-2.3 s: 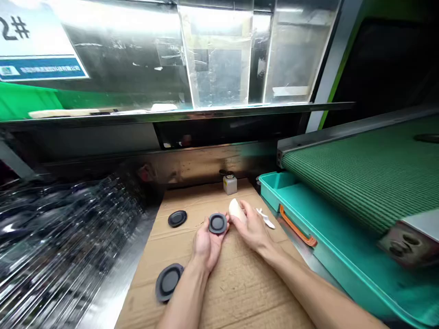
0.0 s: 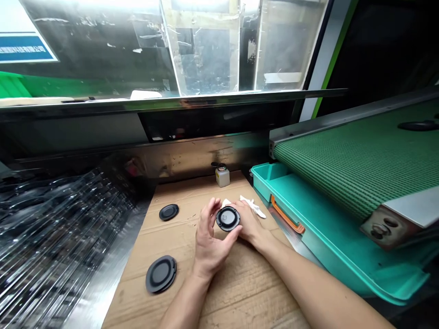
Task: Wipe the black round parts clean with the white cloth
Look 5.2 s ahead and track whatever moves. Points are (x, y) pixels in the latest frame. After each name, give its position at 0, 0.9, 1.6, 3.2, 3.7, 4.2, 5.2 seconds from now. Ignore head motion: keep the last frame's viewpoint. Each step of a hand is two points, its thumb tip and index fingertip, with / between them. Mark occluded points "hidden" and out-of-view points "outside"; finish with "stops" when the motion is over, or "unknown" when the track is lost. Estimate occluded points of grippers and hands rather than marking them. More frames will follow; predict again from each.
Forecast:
black round part: (228, 218) (219, 232) (192, 213) hidden hidden hidden (166, 211)
black round part: (418, 125) (418, 125) (418, 125) (418, 125) (426, 119) (379, 114) (220, 222)
cream half-round wiping pad: (227, 203) (229, 209) (228, 208) (226, 202) hidden hidden (247, 231)
small white cloth: (253, 207) (253, 207) (253, 207) (253, 207) (253, 207) (253, 207) (237, 185)
left hand: (237, 231)/(213, 200) (220, 222)/(218, 216) (199, 220)/(193, 208) (241, 168)/(237, 159) (438, 114)/(418, 106) (401, 111)/(379, 116) (212, 211)/(222, 209)

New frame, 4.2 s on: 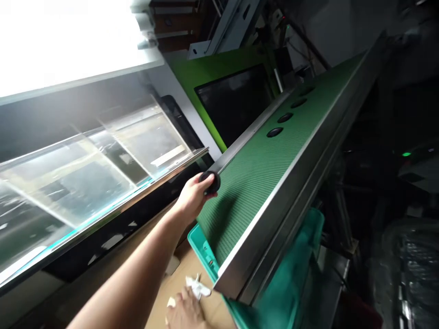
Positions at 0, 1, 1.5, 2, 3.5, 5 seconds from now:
black round part: (210, 182) outside outside outside outside outside
small white cloth: (198, 287) (176, 279) (161, 258) (161, 256) (154, 259) outside
left hand: (215, 179)/(216, 179) outside outside outside outside outside

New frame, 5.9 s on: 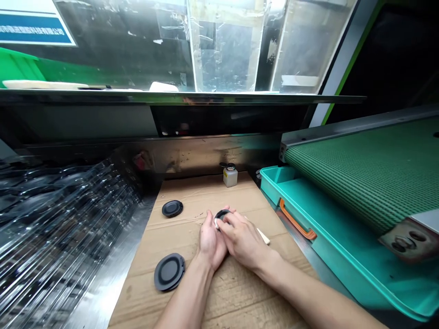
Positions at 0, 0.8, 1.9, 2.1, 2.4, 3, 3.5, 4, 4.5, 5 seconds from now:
black round part: (223, 218) (226, 221) (228, 219) (223, 219) (224, 221) (226, 218) (222, 223) (229, 224) (216, 216) (214, 215)
cream half-round wiping pad: (262, 237) (262, 237) (262, 237) (262, 237) (262, 237) (262, 237) (262, 237) (262, 237) (262, 237) (245, 226)
small white cloth: (217, 222) (229, 212) (228, 215) (223, 225) (225, 213) (221, 225) (227, 217) (233, 209) (239, 209) (287, 228)
left hand: (216, 211)/(230, 208) (220, 211)/(230, 208) (220, 212)/(230, 208) (219, 212)/(229, 208) (221, 212)/(230, 211) (218, 212)/(231, 210) (217, 212)/(229, 211) (225, 212)/(235, 210) (207, 209)/(217, 204) (204, 210)/(214, 204)
right hand: (224, 230)/(216, 222) (234, 216)/(228, 212) (228, 224)/(223, 221) (230, 226)/(226, 226) (230, 219)/(228, 221) (225, 226)/(221, 226) (223, 222)/(217, 220) (235, 213)/(231, 213) (243, 218)/(238, 218) (244, 237)/(245, 224)

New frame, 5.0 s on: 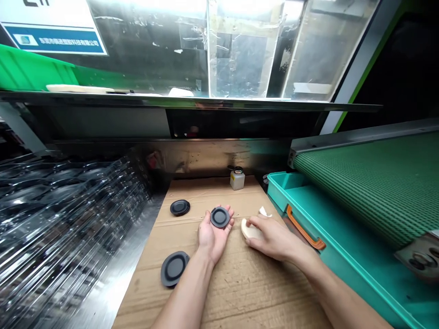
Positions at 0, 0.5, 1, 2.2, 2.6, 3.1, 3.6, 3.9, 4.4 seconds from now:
black round part: (219, 217) (229, 218) (229, 220) (234, 223) (230, 225) (226, 221) (233, 218) stops
cream half-round wiping pad: (250, 230) (228, 225) (246, 210) (250, 220) (237, 220) (237, 222) (244, 209) (252, 208) (248, 221)
left hand: (211, 211)/(220, 206) (223, 212)/(234, 208) (221, 212)/(229, 207) (228, 213)/(237, 211) (226, 213)/(236, 211) (221, 213)/(230, 208) (228, 213)/(234, 205) (225, 213)/(232, 206) (230, 213)/(235, 206)
right hand: (249, 240)/(250, 227) (229, 227)/(227, 215) (242, 218)/(241, 210) (243, 221)/(238, 215) (239, 213)/(238, 203) (240, 212)/(237, 204) (240, 211)/(242, 202) (247, 209)/(248, 199) (244, 218)/(239, 214)

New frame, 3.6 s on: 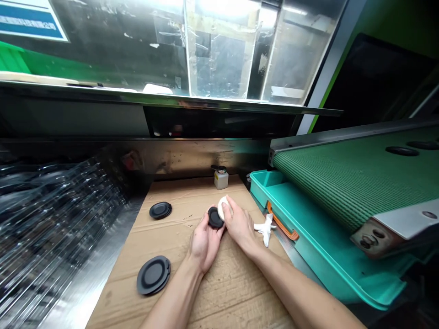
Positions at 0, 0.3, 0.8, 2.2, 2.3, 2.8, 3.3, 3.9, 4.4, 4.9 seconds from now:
black round part: (215, 218) (216, 219) (215, 217) (214, 216) (209, 219) (209, 217) (216, 219) (213, 218) (219, 217) (227, 225)
cream half-round wiping pad: (223, 207) (229, 206) (224, 219) (222, 210) (214, 222) (213, 219) (231, 217) (238, 214) (234, 218) (234, 213)
left hand: (210, 213)/(216, 204) (207, 213)/(215, 206) (211, 213)/(217, 206) (205, 213)/(214, 207) (205, 214)/(214, 207) (205, 214)/(215, 207) (210, 214)/(215, 210) (207, 213)/(214, 209) (219, 217)/(213, 205) (239, 233)/(215, 200)
right hand: (222, 211)/(225, 201) (229, 208)/(230, 198) (225, 217)/(221, 213) (224, 212)/(221, 206) (222, 213)/(219, 207) (219, 215)/(217, 207) (231, 214)/(227, 211) (239, 209)/(235, 209) (236, 213)/(235, 212) (236, 213)/(235, 213)

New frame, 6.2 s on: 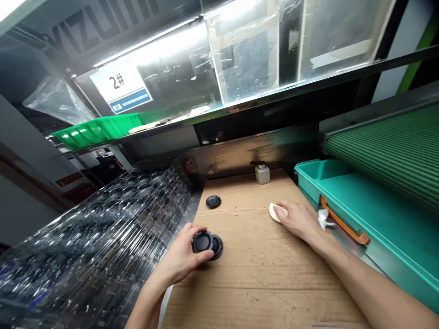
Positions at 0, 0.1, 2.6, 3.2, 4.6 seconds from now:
black round part: hidden hidden (248, 168) (249, 207) (256, 212)
cream half-round wiping pad: (275, 212) (275, 213) (263, 211) (252, 211) (262, 216)
left hand: (212, 251)/(209, 230) (214, 254)/(211, 232) (268, 161)/(264, 159) (245, 198)/(257, 198) (253, 201)/(263, 201)
right hand: (277, 208)/(277, 208) (277, 208)/(276, 207) (266, 211)/(269, 215) (257, 210)/(254, 198) (260, 210)/(256, 209)

